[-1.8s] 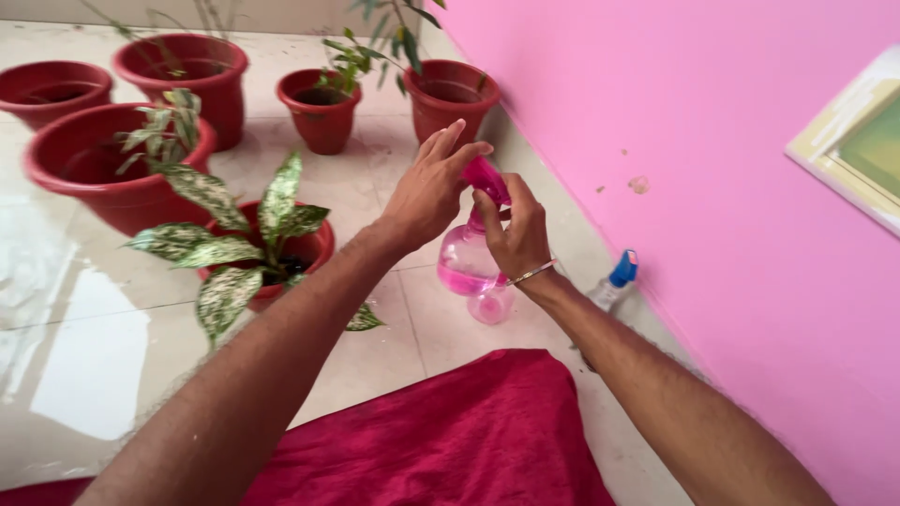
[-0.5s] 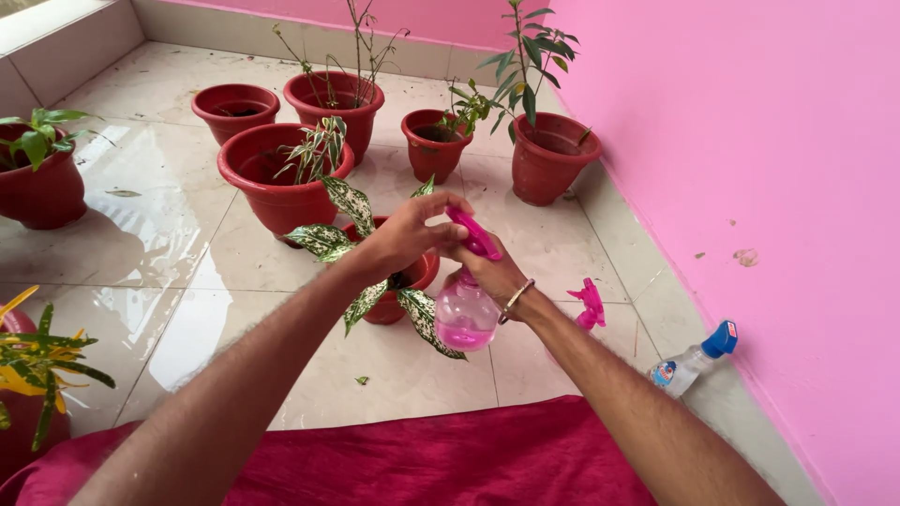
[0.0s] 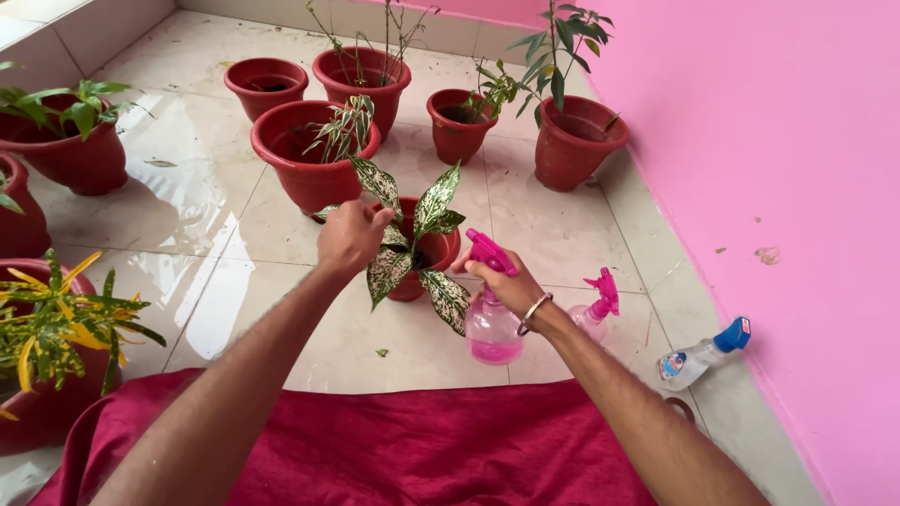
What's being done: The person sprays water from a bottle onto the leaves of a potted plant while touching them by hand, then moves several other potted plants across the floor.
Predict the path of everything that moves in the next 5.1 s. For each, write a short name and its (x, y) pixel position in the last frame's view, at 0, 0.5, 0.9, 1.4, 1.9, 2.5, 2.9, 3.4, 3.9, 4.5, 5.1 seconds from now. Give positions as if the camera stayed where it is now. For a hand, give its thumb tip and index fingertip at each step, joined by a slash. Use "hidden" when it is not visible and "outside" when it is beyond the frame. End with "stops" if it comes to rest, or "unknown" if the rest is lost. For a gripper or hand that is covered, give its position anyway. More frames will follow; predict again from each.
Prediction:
pink spray bottle with pink liquid: (492, 305) (494, 332) (492, 337) (492, 340) (492, 339) (490, 343) (494, 344) (497, 343) (494, 335) (509, 339) (513, 333)
left hand: (393, 211)/(373, 231) (392, 261)/(376, 270) (394, 262)/(377, 278) (394, 268)/(400, 277) (409, 270)/(400, 253) (403, 242)/(404, 245) (415, 249)/(416, 246) (420, 246)/(422, 255) (441, 284)/(412, 246) (435, 277)/(440, 262) (437, 260)/(447, 253)
right hand: (469, 264)/(459, 267) (464, 290)/(455, 288) (464, 297)/(454, 291) (459, 296)/(454, 294) (455, 281)/(451, 283) (449, 288)/(450, 309) (452, 295)/(450, 310) (453, 293)/(453, 311) (456, 286)/(450, 294) (461, 285)/(465, 305) (465, 280)/(464, 299)

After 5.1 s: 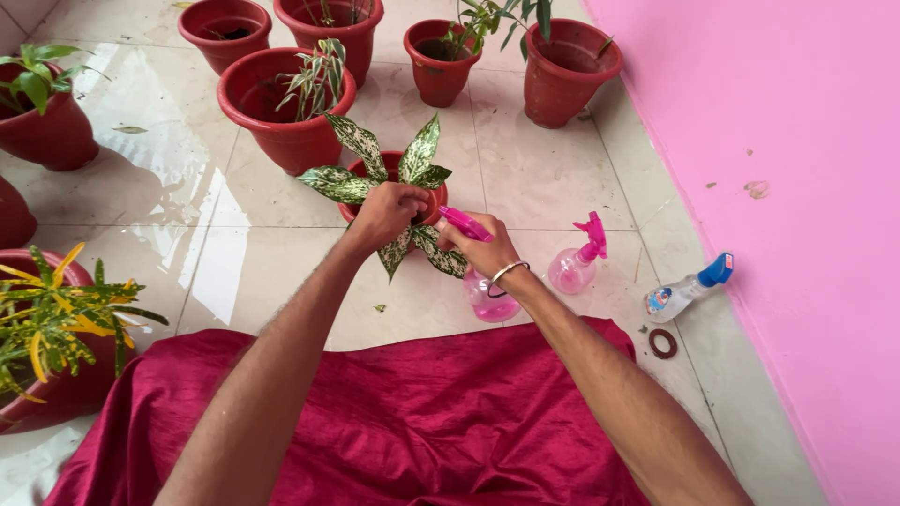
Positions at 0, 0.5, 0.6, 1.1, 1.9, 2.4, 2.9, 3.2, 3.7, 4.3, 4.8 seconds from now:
pink spray bottle with pink liquid: (488, 268) (494, 268) (496, 268) (494, 268) (480, 254) (476, 251) (479, 253) (488, 262) (503, 266) (519, 266) (515, 261)
left hand: (416, 203)/(425, 196) (402, 194)/(408, 192) (399, 194)/(404, 189) (377, 200)/(344, 181) (371, 176)/(343, 154) (378, 176)/(371, 162) (388, 196)/(349, 156) (381, 198)/(317, 144) (409, 210)/(404, 181) (427, 212)/(419, 182) (429, 186)/(420, 182)
right hand: (440, 222)/(442, 240) (450, 222)/(451, 238) (452, 221)/(457, 242) (447, 221)/(449, 238) (436, 210)/(433, 218) (432, 205)/(431, 208) (437, 208)/(433, 215) (443, 213)/(443, 230) (459, 216)/(464, 237) (479, 219)/(482, 237) (478, 213)/(479, 230)

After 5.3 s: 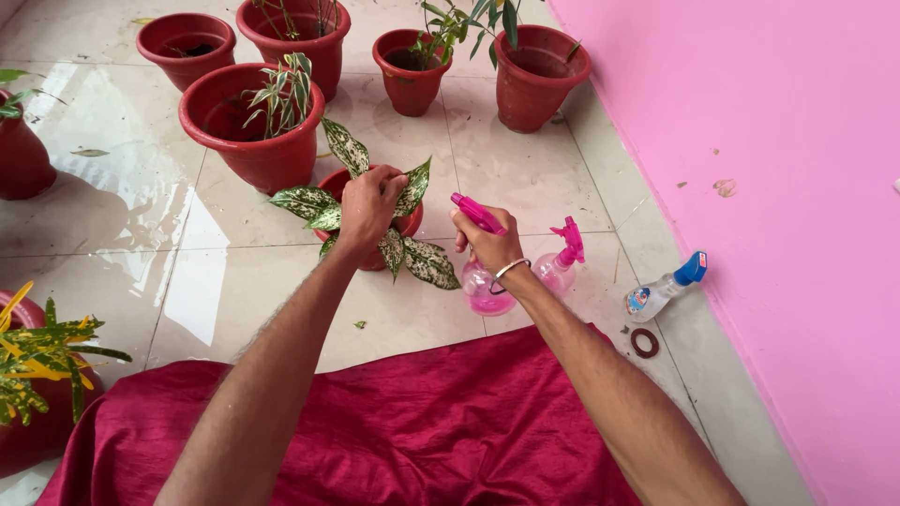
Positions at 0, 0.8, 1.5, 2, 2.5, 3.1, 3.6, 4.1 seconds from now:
pink spray bottle with pink liquid: (487, 260) (477, 264) (475, 266) (473, 259) (466, 256) (467, 265) (481, 280) (492, 283)
left hand: (403, 178)/(399, 177) (378, 176)/(371, 169) (363, 180)/(360, 161) (366, 178)/(324, 142) (374, 170)/(368, 177) (379, 201)/(357, 196) (379, 227)/(359, 247) (310, 217)/(328, 223)
right hand: (453, 212)/(452, 226) (437, 221)/(436, 233) (431, 219)/(434, 239) (433, 211)/(430, 224) (422, 206)/(421, 223) (417, 216)/(423, 238) (426, 237)/(428, 252) (431, 241)/(435, 257)

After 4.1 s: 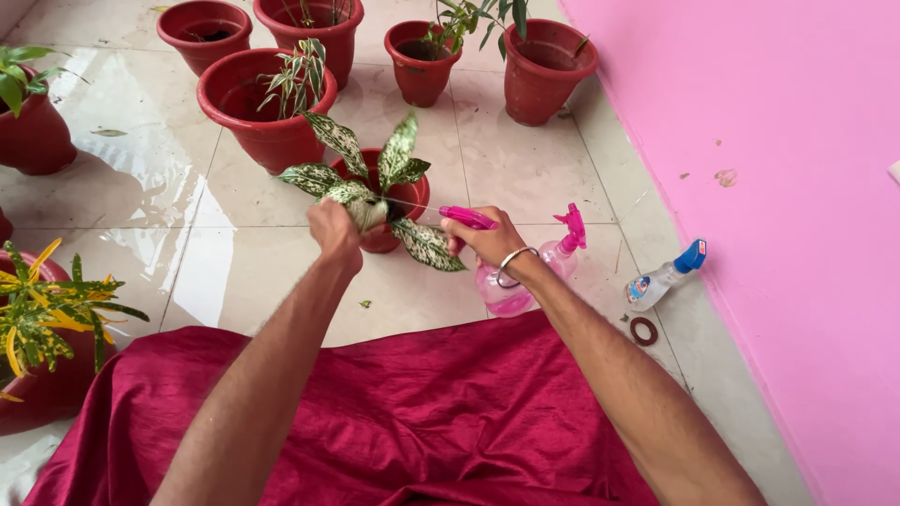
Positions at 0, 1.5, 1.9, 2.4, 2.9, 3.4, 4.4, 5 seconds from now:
pink spray bottle with pink liquid: (499, 264) (509, 271) (517, 271) (523, 272) (519, 273) (506, 263) (480, 246) (482, 242)
left hand: (327, 197)/(343, 204) (411, 207)/(384, 187) (411, 206)/(392, 188) (411, 208)/(404, 190) (406, 205)/(398, 196) (408, 210)/(387, 190) (394, 183)/(383, 154) (387, 168)/(379, 159)
right hand: (443, 222)/(445, 239) (460, 230)/(458, 234) (468, 230)/(466, 236) (475, 232)/(474, 236) (472, 233)/(472, 242) (462, 221)/(460, 227) (439, 204)/(444, 222) (447, 202)/(445, 215)

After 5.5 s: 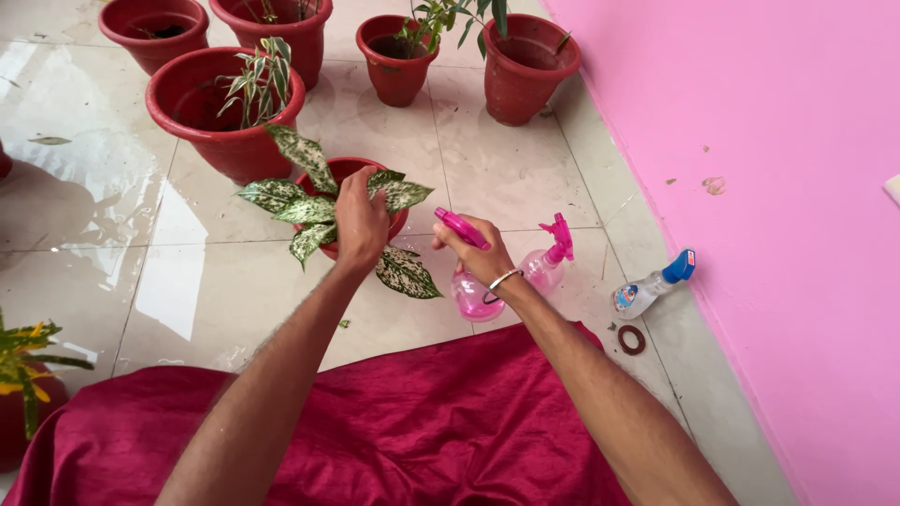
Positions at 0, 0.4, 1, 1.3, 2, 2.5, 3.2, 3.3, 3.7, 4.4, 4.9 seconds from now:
pink spray bottle with pink liquid: (474, 268) (476, 267) (427, 293) (385, 301) (249, 297) (235, 300) (289, 303) (287, 310) (277, 323) (272, 328) (270, 331)
left hand: (381, 191)/(371, 168) (419, 234)/(401, 188) (417, 279)/(407, 217) (406, 292)/(376, 226) (255, 265)/(236, 226) (252, 268)/(231, 228) (316, 252)/(311, 265) (314, 260)/(311, 273) (305, 270)/(303, 291) (299, 276)/(299, 276) (307, 282)/(303, 285)
right hand: (437, 227)/(433, 236) (448, 222)/(451, 223) (375, 258)/(408, 232) (323, 280)/(370, 235) (299, 288)/(293, 238) (333, 244)/(311, 201) (362, 243)/(354, 217) (366, 240)/(358, 210) (370, 239)/(362, 212) (369, 237)/(360, 210) (369, 246)/(361, 206)

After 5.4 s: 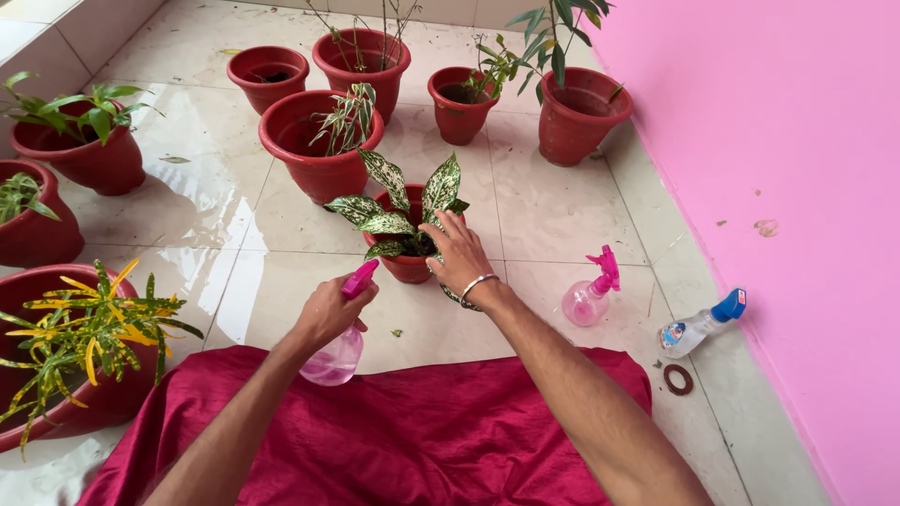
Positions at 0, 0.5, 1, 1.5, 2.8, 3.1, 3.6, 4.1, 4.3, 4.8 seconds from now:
pink spray bottle with pink liquid: (335, 329) (348, 316) (347, 315) (343, 313) (335, 318) (334, 315) (328, 310) (328, 316) (332, 321) (344, 320)
left hand: (377, 287)/(369, 295) (377, 269)/(373, 277) (379, 269)/(368, 287) (370, 266)/(364, 283) (362, 271)/(356, 285) (367, 270)/(361, 278) (356, 262)/(348, 275) (351, 265)/(344, 281) (358, 271)/(351, 277) (379, 275)/(372, 288)
right hand: (430, 261)/(423, 225) (425, 261)/(419, 224) (426, 261)/(420, 223) (424, 258)/(421, 220) (412, 222)/(420, 215) (412, 221)/(419, 216) (410, 227)/(416, 223) stops

